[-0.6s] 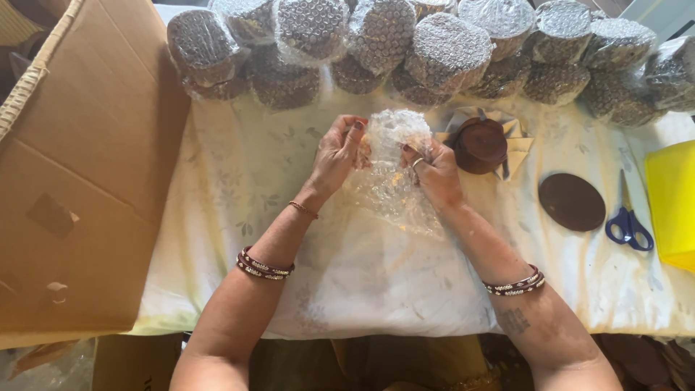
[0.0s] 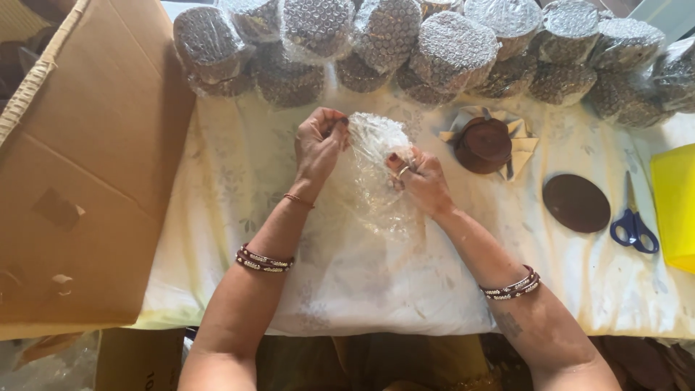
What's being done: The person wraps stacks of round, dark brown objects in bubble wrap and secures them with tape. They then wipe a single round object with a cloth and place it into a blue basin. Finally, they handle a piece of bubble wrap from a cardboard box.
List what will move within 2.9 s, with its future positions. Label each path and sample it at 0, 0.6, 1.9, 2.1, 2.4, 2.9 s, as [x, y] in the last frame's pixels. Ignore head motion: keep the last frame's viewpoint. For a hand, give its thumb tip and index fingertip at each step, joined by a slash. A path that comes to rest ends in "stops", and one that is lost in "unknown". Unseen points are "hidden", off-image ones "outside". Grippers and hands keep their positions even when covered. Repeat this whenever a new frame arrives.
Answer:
clear bubble wrap piece: [382, 172] [398, 179] [386, 152] [389, 155] [376, 162] [386, 207]
left hand: [346, 121]/[347, 119] [371, 140]/[369, 132] [355, 128]/[355, 111] [362, 138]/[363, 124] [353, 126]/[357, 135] [384, 155]/[371, 156]
right hand: [390, 159]/[390, 165] [398, 158]/[401, 145] [429, 134]/[421, 138] [433, 131]/[424, 141] [409, 153]/[413, 132] [392, 166]/[385, 160]

